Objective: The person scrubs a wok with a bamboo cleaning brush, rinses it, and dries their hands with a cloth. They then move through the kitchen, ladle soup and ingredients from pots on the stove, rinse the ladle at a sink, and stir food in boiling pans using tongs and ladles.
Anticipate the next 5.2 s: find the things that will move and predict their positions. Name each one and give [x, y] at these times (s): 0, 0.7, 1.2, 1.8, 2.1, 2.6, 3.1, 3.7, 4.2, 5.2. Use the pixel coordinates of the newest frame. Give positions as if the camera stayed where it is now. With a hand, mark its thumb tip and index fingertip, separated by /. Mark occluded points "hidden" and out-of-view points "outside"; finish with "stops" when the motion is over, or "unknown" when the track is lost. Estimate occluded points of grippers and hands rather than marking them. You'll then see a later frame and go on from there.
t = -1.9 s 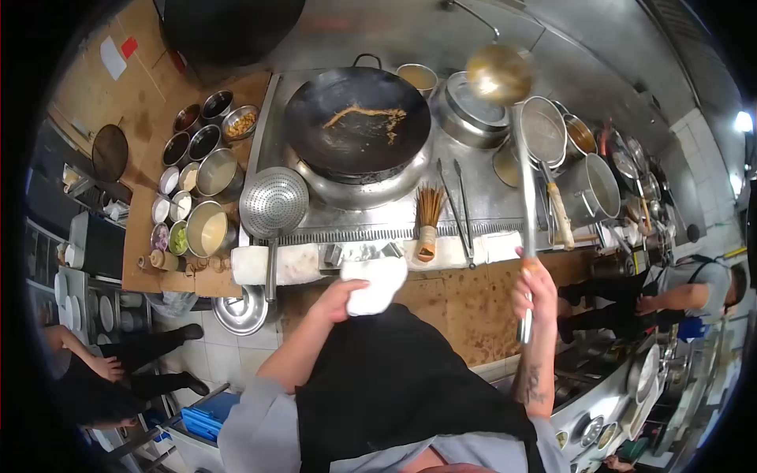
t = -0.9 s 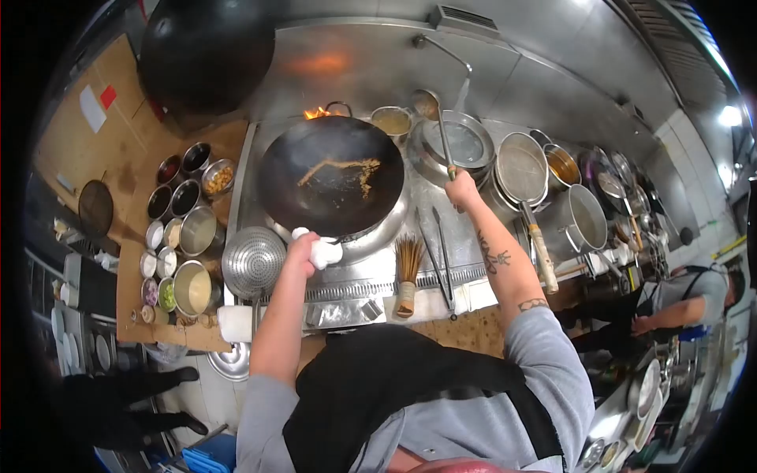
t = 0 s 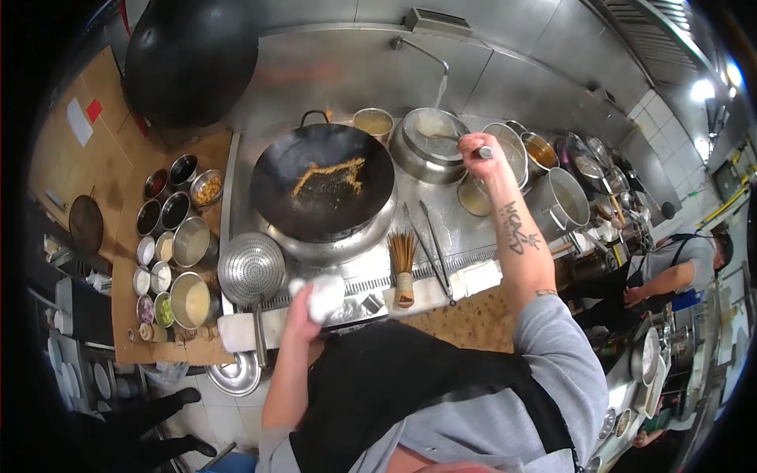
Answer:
long-handled steel ladle: [452, 138] [424, 176] [447, 152] [432, 130] [398, 165] [359, 212] [346, 207] [432, 223] [442, 248] [442, 248]
white hand cloth: [323, 297] [331, 271] [306, 336] [330, 280] [330, 242] [335, 266] [323, 304] [315, 335] [322, 303] [325, 254]
bamboo cleaning brush: [403, 270] [403, 270] [403, 270] [403, 270] [403, 270] [403, 270] [403, 270] [403, 270] [408, 270] [428, 284]
left hand: [310, 283]/[325, 280] [318, 256]/[331, 254] [287, 335]/[300, 324] [310, 263]/[329, 266] [324, 222]/[336, 224] [321, 244]/[334, 251] [311, 297]/[320, 292] [305, 327]/[313, 321] [309, 290]/[319, 292] [314, 233]/[332, 241]
right hand: [468, 136]/[478, 139] [455, 248]/[453, 236] [450, 170]/[445, 172] [464, 138]/[475, 149] [446, 198]/[457, 209] [395, 278]/[392, 277] [397, 277]/[385, 251] [457, 310]/[463, 285] [428, 288]/[431, 288] [438, 339]/[440, 309]

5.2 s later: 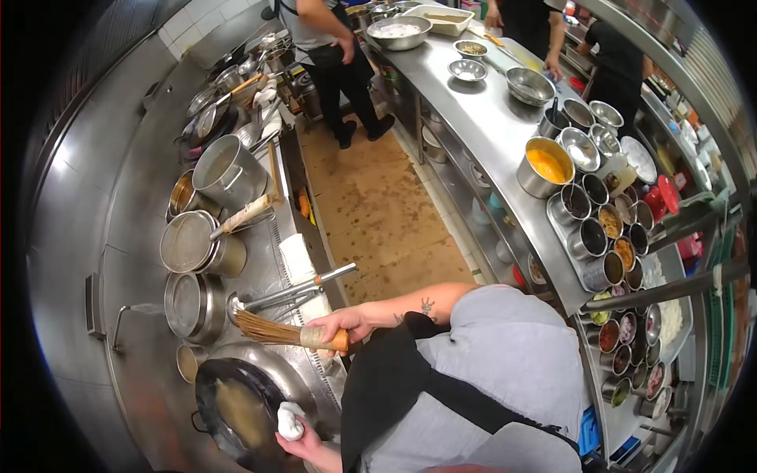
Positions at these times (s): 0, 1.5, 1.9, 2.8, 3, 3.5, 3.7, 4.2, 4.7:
white hand cloth: [290, 421] [275, 412] stops
bamboo cleaning brush: [292, 333] [250, 408] [250, 408] [219, 387] [230, 395] [221, 385] [234, 407] [235, 397] [232, 377]
left hand: [273, 433]/[278, 416] [265, 419]/[269, 417] stops
right hand: [325, 342]/[303, 334] [242, 415]/[238, 411] [240, 413]/[239, 411] [216, 389]/[214, 386] [226, 397]/[223, 392] [219, 392]/[215, 386] [233, 410]/[229, 406] [226, 399]/[225, 397] [222, 380]/[220, 377]

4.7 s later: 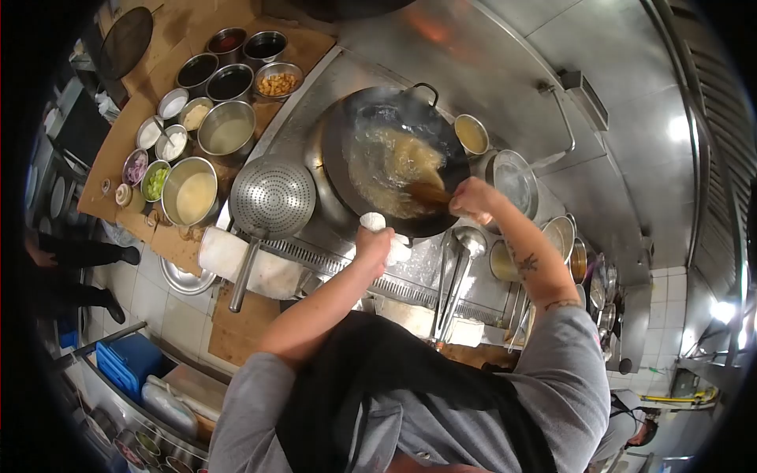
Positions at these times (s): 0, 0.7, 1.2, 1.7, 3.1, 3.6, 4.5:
white hand cloth: [392, 241] [369, 228] [370, 225] [365, 224] [361, 223] [370, 235] [401, 287]
black wok with loop handles: [395, 162] [417, 189] [418, 193] [421, 198] [423, 201] [430, 214] [455, 263]
bamboo cleaning brush: [441, 200] [454, 250] [417, 314] [418, 310] stops
left hand: [393, 232]/[387, 223] [377, 212]/[384, 221] [378, 206]/[385, 217] [376, 209]/[378, 215] [369, 218]/[372, 218] [378, 236]/[381, 231] [388, 296]/[412, 278]
right hand: [455, 203]/[455, 198] [431, 276]/[443, 272] [405, 324]/[405, 320] [401, 323]/[401, 318] [400, 319]/[414, 309] stops

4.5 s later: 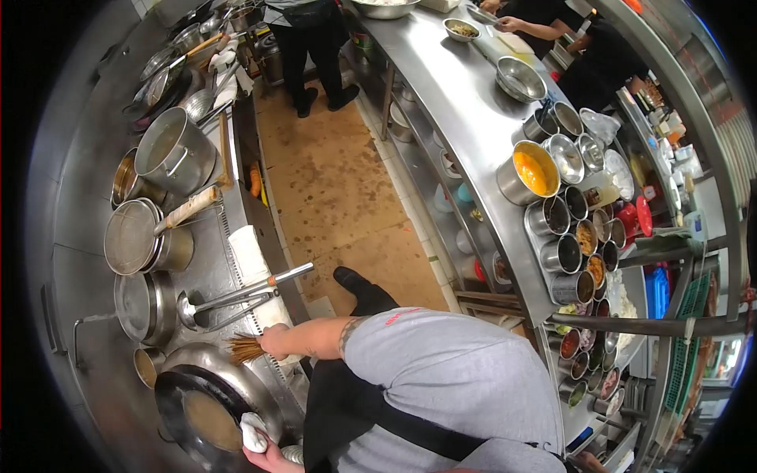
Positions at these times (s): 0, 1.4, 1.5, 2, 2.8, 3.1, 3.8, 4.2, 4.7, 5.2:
white hand cloth: [253, 433] [254, 431] [256, 430] [254, 434] [252, 436] [258, 438] outside outside outside [284, 450]
black wok with loop handles: [207, 417] [209, 424] [207, 424] [207, 437] [210, 443] [211, 442] [218, 451] [199, 446] [195, 443] [222, 433]
bamboo cleaning brush: [259, 346] [262, 345] [256, 353] [189, 403] [179, 402] [188, 421] [231, 449] [235, 447] [247, 438] [241, 336]
left hand: [266, 439]/[242, 428] [244, 443]/[242, 434] [244, 439]/[243, 429] [242, 437]/[242, 430] [243, 439]/[244, 435] [249, 442]/[249, 440] outside outside outside [278, 459]/[274, 451]
right hand: [280, 355]/[267, 340] [272, 357]/[274, 348] [265, 366]/[265, 352] [190, 410]/[178, 406] [180, 415]/[177, 406] [193, 432]/[184, 416] [247, 451]/[229, 440] [241, 454]/[232, 444] [250, 434]/[244, 432] [257, 343]/[249, 339]

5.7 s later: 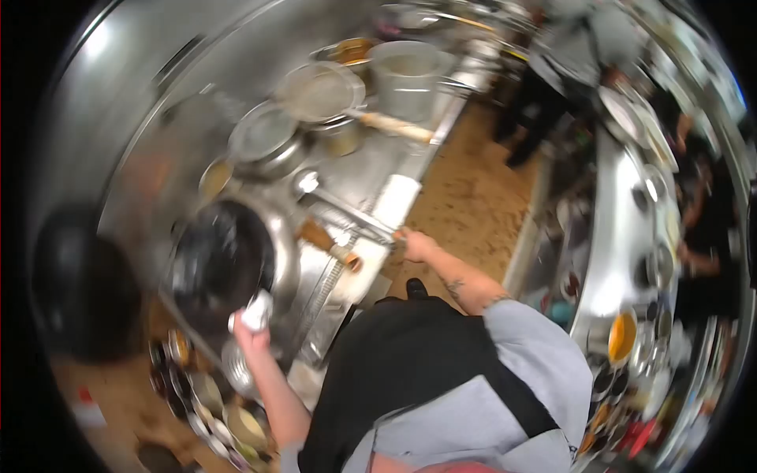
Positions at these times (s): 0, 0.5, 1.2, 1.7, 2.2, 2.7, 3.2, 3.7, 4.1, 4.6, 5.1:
long-handled steel ladle: [349, 210] [314, 162] [259, 143] [241, 193] [260, 167] [268, 141] [227, 173] [245, 227] [271, 146] [268, 135] [232, 183]
white hand cloth: [255, 312] [281, 366] [262, 330] [262, 305] [317, 329] [314, 335] stops
left hand: [242, 308]/[246, 303] [265, 373]/[269, 359] [239, 332]/[249, 321] [245, 303]/[252, 300] [318, 336]/[295, 333] [306, 360]/[285, 361] [287, 380]/[275, 375] [278, 387]/[269, 382] [280, 388]/[273, 383] [272, 382]/[269, 378] [207, 288]/[211, 283]
right hand: [406, 251]/[403, 235] [347, 212]/[349, 205] [240, 148]/[244, 145] [248, 208]/[239, 222] [288, 211]/[284, 205] [255, 151]/[259, 146] [208, 193]/[205, 201] [271, 297]/[261, 278] [278, 198]/[281, 193] [254, 141]/[256, 137] [231, 201]/[220, 213]

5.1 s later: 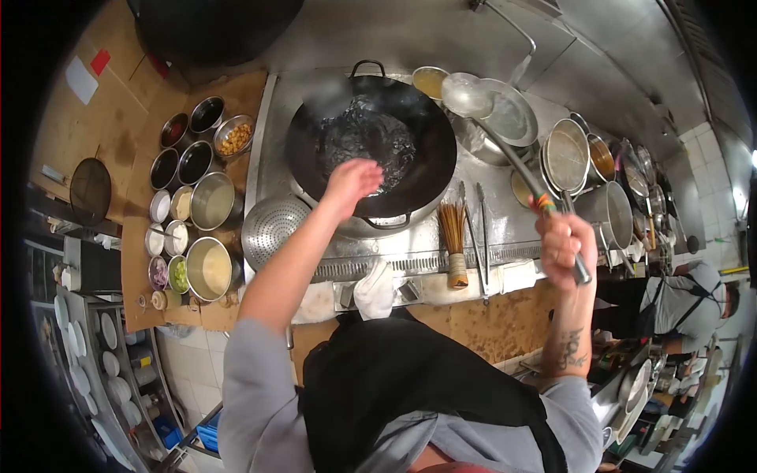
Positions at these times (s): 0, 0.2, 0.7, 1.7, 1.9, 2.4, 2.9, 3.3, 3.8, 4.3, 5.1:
long-handled steel ladle: [505, 149] [452, 153] [387, 73] [390, 12] [390, 18] [412, 31] [494, 97] [529, 149] [533, 135] [478, 149] [394, 16]
left hand: [369, 164]/[375, 164] [381, 124]/[386, 127] outside [417, 23]/[402, 37] [421, 28]/[407, 43] [437, 44]/[421, 61] [445, 128]/[438, 128] [376, 190]/[378, 189] [375, 177]/[378, 177] [392, 113]/[399, 115] [417, 12]/[413, 25]
right hand: [560, 215]/[537, 200] [511, 250]/[486, 225] [371, 161]/[382, 162] [377, 87]/[385, 86] [397, 102]/[409, 78] [447, 98]/[442, 84] [484, 189]/[491, 179] [515, 185]/[517, 185] [549, 149]/[545, 150] [517, 224]/[500, 204] [364, 79]/[371, 91]

